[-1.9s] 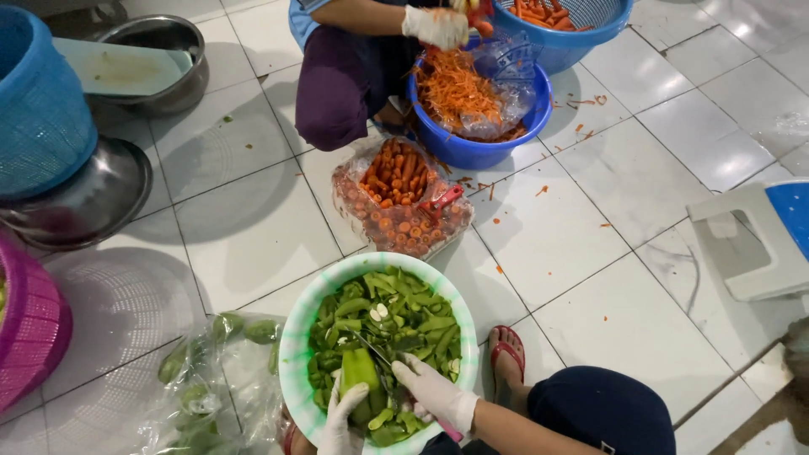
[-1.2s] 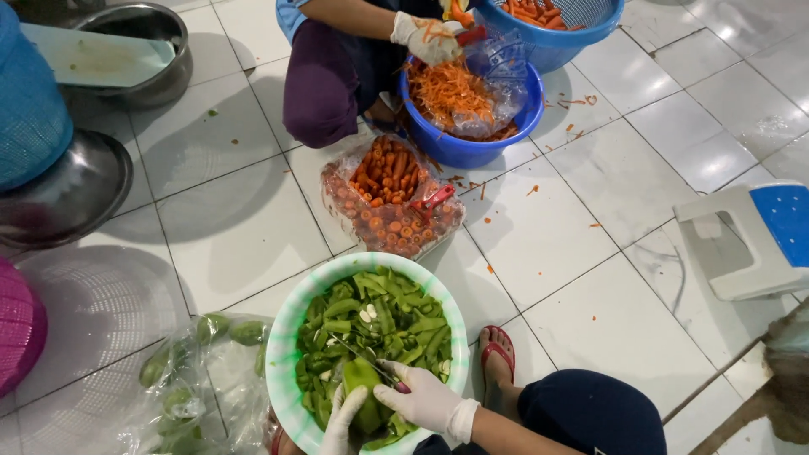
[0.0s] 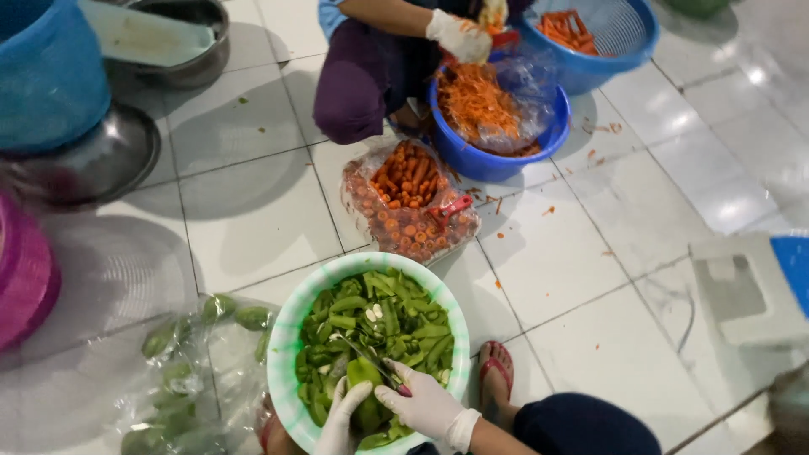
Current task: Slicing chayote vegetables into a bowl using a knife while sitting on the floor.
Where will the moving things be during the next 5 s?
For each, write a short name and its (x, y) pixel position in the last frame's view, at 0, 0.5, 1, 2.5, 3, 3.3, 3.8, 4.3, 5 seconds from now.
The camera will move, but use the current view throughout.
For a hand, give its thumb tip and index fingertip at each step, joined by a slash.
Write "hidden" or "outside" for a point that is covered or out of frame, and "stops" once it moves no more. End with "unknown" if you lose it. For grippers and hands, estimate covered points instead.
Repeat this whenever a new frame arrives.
green chayote: (364, 387) (363, 389) (356, 377) (338, 372) (344, 370) (354, 370) (340, 364) (344, 352) (344, 355)
knife with pink handle: (391, 377) (388, 370) (390, 368) (381, 373) (363, 379) (365, 390) (362, 391) (359, 387) (365, 388)
left hand: (369, 383)/(356, 370) (365, 380)/(353, 372) (355, 374)/(337, 362) (321, 358)/(338, 348) (326, 349)/(348, 336) (334, 349)/(345, 345) (322, 343)/(346, 341) (326, 347)/(342, 343) (332, 346)/(341, 340)
right hand: (377, 388)/(381, 361) (380, 385)/(389, 356) (399, 368)/(401, 424) (391, 385)/(386, 342) (378, 398)/(363, 354) (374, 402)/(366, 351) (372, 405)/(362, 357) (366, 400)/(358, 358) (376, 400)/(360, 353)

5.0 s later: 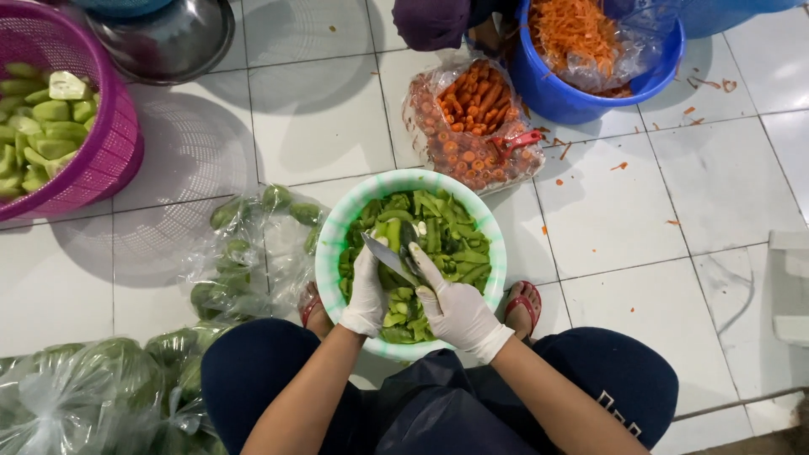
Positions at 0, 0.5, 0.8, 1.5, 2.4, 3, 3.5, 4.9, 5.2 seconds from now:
green chayote: (394, 248) (401, 252) (404, 256) (395, 256) (396, 270) (381, 278) (386, 277) (390, 270) (392, 279)
knife with pink handle: (412, 277) (409, 259) (410, 261) (416, 258) (415, 273) (416, 284) (406, 284) (430, 265) (428, 269)
left hand: (385, 236)/(393, 234) (391, 242)/(389, 222) (396, 247)/(387, 224) (410, 270)/(385, 238) (422, 298)/(412, 263) (404, 305)/(384, 256) (414, 310)/(394, 262) (375, 256)/(392, 250) (379, 251)/(391, 248)
right hand: (420, 289)/(412, 246) (420, 279)/(418, 241) (420, 280)/(421, 235) (436, 289)/(429, 242) (431, 294)/(427, 241) (430, 293)/(433, 255) (413, 297)/(412, 250) (430, 268)/(423, 258) (430, 271)/(427, 245)

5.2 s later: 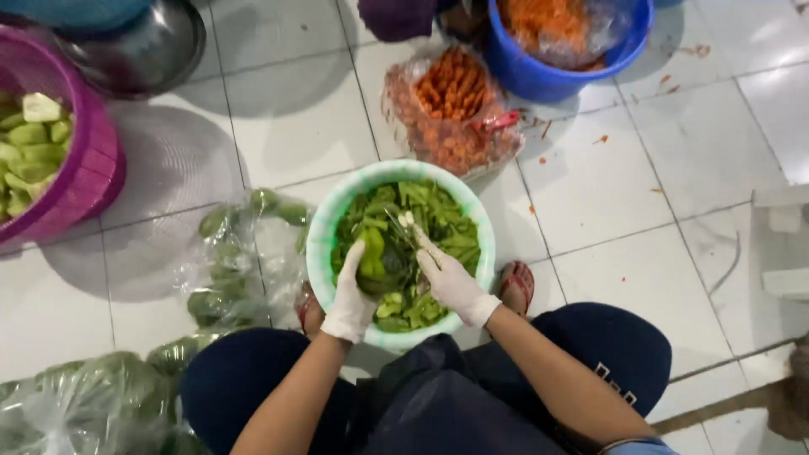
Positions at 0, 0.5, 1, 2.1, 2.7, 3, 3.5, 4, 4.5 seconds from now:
green chayote: (379, 260) (373, 251) (370, 243) (379, 236) (384, 250) (371, 244) (377, 248) stops
knife with pink handle: (415, 248) (401, 259) (386, 272) (397, 263) (398, 258) (407, 243) stops
left hand: (363, 233)/(377, 230) (350, 226)/(370, 231) (358, 227)/(377, 227) (363, 235)/(366, 222) (363, 233)/(365, 223) (396, 264)/(367, 220) (395, 263)/(369, 225) (388, 255)/(366, 225) (394, 263)/(361, 223)
right hand: (416, 249)/(412, 225) (408, 274)/(408, 234) (396, 283)/(387, 240) (402, 276)/(401, 232) (404, 273)/(403, 228) (415, 263)/(411, 225) (416, 267)/(415, 229) (416, 263)/(412, 229) (420, 260)/(415, 230)

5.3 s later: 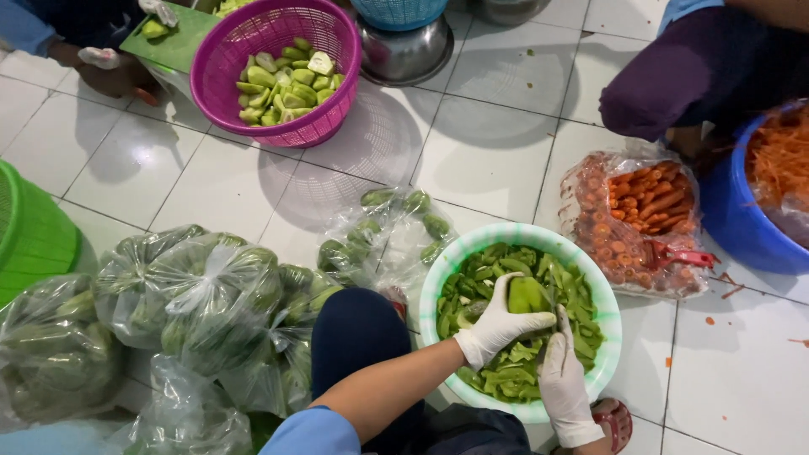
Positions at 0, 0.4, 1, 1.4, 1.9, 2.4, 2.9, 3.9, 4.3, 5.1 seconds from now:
green chayote: (528, 301) (526, 299) (525, 299) (515, 285) (518, 289) (519, 287) (524, 291) (531, 299) (524, 302) (524, 314)
knife with pink handle: (557, 318) (552, 316) (555, 322) (540, 323) (545, 322) (544, 319) (539, 320) (538, 320) (544, 319) (549, 319)
left hand: (550, 317)/(526, 276) (547, 310)/(528, 278) (546, 311)/(524, 277) (531, 289)/(513, 264) (532, 295)/(518, 268) (528, 300)/(515, 265) (525, 309)/(518, 259) (539, 306)/(544, 283) (530, 319)/(521, 278) (532, 322)/(533, 291)
right hand: (559, 338)/(563, 307) (555, 339)/(565, 307) (553, 337)/(562, 306) (540, 344)/(556, 310) (544, 345)/(553, 310) (543, 349)/(557, 312) (544, 346)/(558, 306) (538, 339)/(553, 305) (544, 347)/(557, 311) (552, 347)/(566, 308)

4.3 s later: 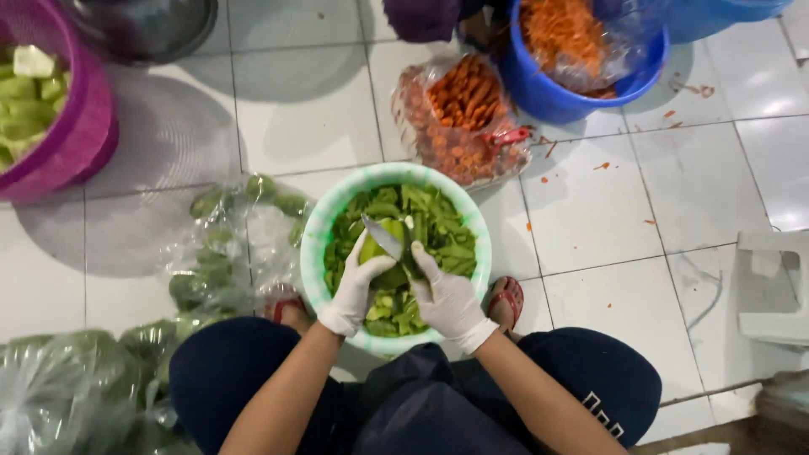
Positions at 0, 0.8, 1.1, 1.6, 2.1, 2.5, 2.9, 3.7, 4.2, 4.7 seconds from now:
green chayote: (386, 249) (389, 261) (387, 265) (404, 277) (369, 245) (381, 243) (382, 251) (383, 254) (394, 273) (396, 273)
knife with pink handle: (407, 258) (410, 256) (411, 263) (430, 238) (415, 268) (398, 272) (395, 269) (400, 261) (406, 265) (413, 267)
left hand: (396, 263)/(376, 226) (398, 266)/(389, 234) (408, 269)/(401, 236) (409, 287)/(410, 247) (358, 239)/(364, 237) (360, 232)/(371, 238) (371, 233)/(377, 239) (375, 244)/(378, 238) (384, 257)/(389, 254) (388, 260)/(393, 239)
right hand: (417, 282)/(415, 244) (423, 280)/(421, 238) (419, 288)/(417, 234) (433, 255)/(434, 268) (423, 279)/(436, 245) (406, 290)/(414, 244) (407, 289)/(411, 260) (410, 282)/(412, 245) (421, 294)/(418, 238) (432, 290)/(425, 238)

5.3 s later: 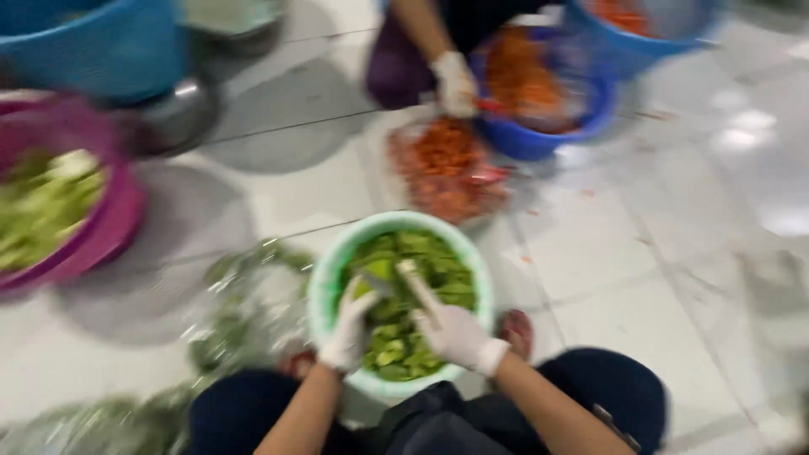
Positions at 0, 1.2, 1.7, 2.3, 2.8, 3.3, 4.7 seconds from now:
green chayote: (377, 283) (383, 305) (387, 314) (370, 305) (378, 318) (376, 321) (387, 315)
knife with pink handle: (398, 297) (395, 308) (397, 303) (437, 315) (402, 325) (401, 334) (396, 341)
left hand: (384, 296)/(381, 272) (390, 308)/(391, 286) (393, 315)/(387, 297) (375, 284)/(352, 290) (384, 313)/(365, 318) (382, 304)/(362, 319) (380, 314)/(370, 316)
right hand: (414, 317)/(407, 268) (413, 326)/(407, 279) (418, 326)/(411, 283) (427, 308)/(449, 308) (407, 338)/(406, 327) (405, 346)/(407, 336) (404, 358)/(412, 338)

